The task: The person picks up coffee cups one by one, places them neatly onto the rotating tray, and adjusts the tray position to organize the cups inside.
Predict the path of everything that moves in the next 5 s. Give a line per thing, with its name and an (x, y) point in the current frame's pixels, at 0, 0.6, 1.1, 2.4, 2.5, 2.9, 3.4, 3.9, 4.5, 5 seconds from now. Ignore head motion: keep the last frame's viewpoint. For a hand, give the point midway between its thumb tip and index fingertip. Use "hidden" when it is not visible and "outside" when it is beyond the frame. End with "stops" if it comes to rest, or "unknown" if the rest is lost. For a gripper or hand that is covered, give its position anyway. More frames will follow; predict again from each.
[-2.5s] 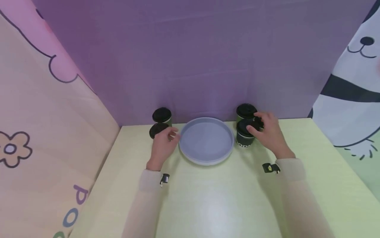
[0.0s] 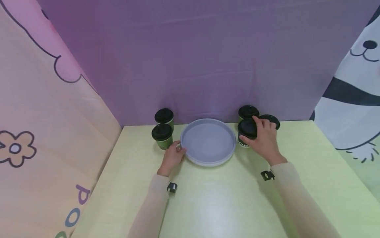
black lidded coffee cup: (247, 132) (248, 131) (240, 131) (228, 133) (227, 133) (222, 133) (214, 136) (208, 139) (204, 143) (202, 144)
right hand: (248, 127) (249, 126) (242, 126) (230, 128) (228, 129) (223, 130) (214, 131) (208, 136) (203, 140) (201, 141)

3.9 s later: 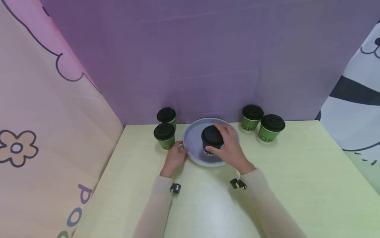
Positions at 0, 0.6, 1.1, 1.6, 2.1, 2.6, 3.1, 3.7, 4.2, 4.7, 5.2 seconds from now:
black lidded coffee cup: (211, 139) (207, 143) (205, 145) (205, 145) (205, 144) (203, 141) stops
right hand: (211, 136) (206, 140) (204, 141) (203, 140) (206, 136) (229, 128) (253, 122) (269, 120) (274, 121) stops

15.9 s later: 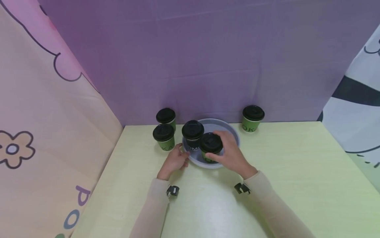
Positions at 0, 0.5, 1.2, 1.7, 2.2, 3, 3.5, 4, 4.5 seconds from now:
green coffee cup with black lid: (211, 147) (209, 147) (202, 148) stops
right hand: (210, 144) (210, 143) (229, 131) (246, 125) (255, 120) (254, 114) stops

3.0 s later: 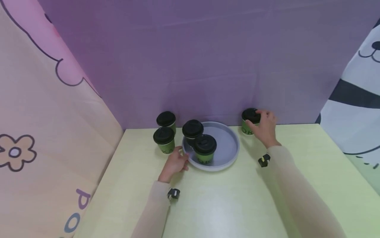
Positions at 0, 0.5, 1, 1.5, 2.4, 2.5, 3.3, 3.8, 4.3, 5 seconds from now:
right hand: (253, 116) (253, 117) (252, 117) (252, 117) (252, 117) (252, 117) (252, 117) (253, 118) (258, 119) (260, 121)

